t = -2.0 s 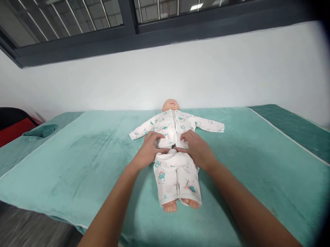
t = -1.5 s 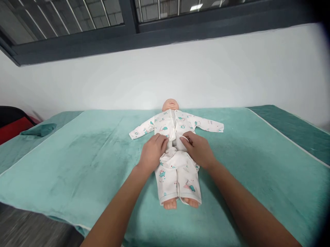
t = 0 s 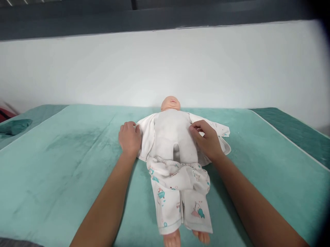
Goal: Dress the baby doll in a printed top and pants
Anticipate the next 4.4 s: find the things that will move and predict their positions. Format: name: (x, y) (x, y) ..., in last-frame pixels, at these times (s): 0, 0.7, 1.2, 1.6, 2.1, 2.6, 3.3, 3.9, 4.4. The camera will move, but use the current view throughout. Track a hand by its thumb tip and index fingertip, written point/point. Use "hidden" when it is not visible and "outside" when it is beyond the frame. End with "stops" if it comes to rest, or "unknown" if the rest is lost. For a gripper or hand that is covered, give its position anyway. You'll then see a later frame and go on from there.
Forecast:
baby doll: (172, 127) (172, 127) (172, 127) (172, 127) (171, 120) stops
white printed baby top: (174, 134) (174, 125) stops
white printed baby pants: (179, 191) (180, 193) (179, 179) (179, 170) (178, 170) (180, 171) (175, 169) (175, 168) (174, 164)
left hand: (138, 127)/(137, 127) (157, 179)/(155, 178) (155, 152)/(150, 155) (157, 131)/(154, 136) (156, 148)/(156, 144) (157, 138)/(153, 139) (153, 135)/(154, 130) (156, 129)/(158, 125) (155, 117)/(151, 121)
right hand: (192, 128)/(191, 129) (201, 183)/(200, 176) (198, 152)/(205, 156) (192, 130)/(196, 135) (195, 151)/(194, 146) (193, 139)/(199, 140) (192, 135)/(192, 134) (191, 130)/(191, 128) (182, 116)/(184, 118)

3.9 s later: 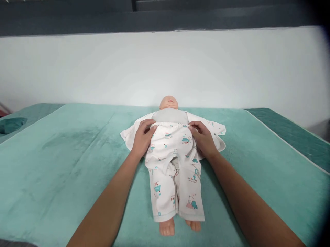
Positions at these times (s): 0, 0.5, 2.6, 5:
baby doll: (170, 116) (170, 116) (168, 103) (170, 102)
left hand: (156, 126)/(157, 123) (155, 115)/(151, 119) (156, 131)/(157, 129) unknown
right hand: (190, 127)/(189, 126) (180, 115)/(183, 117) (184, 130)/(181, 129) (181, 129)/(181, 128)

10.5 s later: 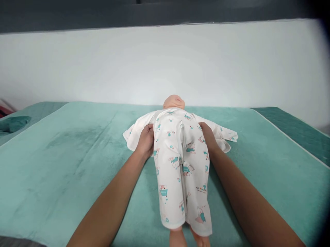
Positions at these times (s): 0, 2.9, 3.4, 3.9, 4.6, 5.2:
right hand: (194, 130)/(195, 130) (190, 131)/(189, 131) (190, 129)/(190, 131) (194, 125)/(190, 130) (196, 119)/(192, 117) (184, 111)/(187, 114)

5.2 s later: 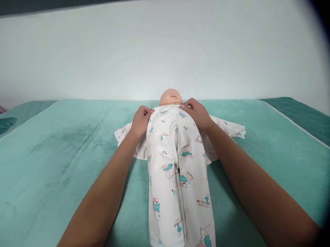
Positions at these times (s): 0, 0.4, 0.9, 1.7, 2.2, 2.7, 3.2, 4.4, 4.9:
white printed baby pants: (177, 169) (178, 169) (178, 169) (180, 186) (182, 187) (192, 197) (190, 214) hidden hidden
left hand: (154, 111)/(151, 114) (150, 122)/(154, 113) (156, 245)/(160, 228) outside outside outside outside (159, 162)/(161, 155) (156, 167)/(155, 173)
right hand: (182, 106)/(186, 109) (192, 111)/(189, 109) outside outside outside outside outside (210, 169)/(204, 174) (209, 173)/(207, 182)

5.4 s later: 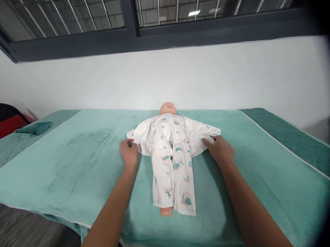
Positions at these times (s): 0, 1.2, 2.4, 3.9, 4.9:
left hand: (134, 145)/(133, 141) (135, 139)/(136, 140) (150, 152)/(153, 148) (166, 114)/(167, 115) (166, 111)/(166, 111)
right hand: (206, 139)/(213, 141) (190, 149)/(191, 155) (164, 118)/(166, 117) (170, 118)/(174, 119) (167, 112)/(167, 113)

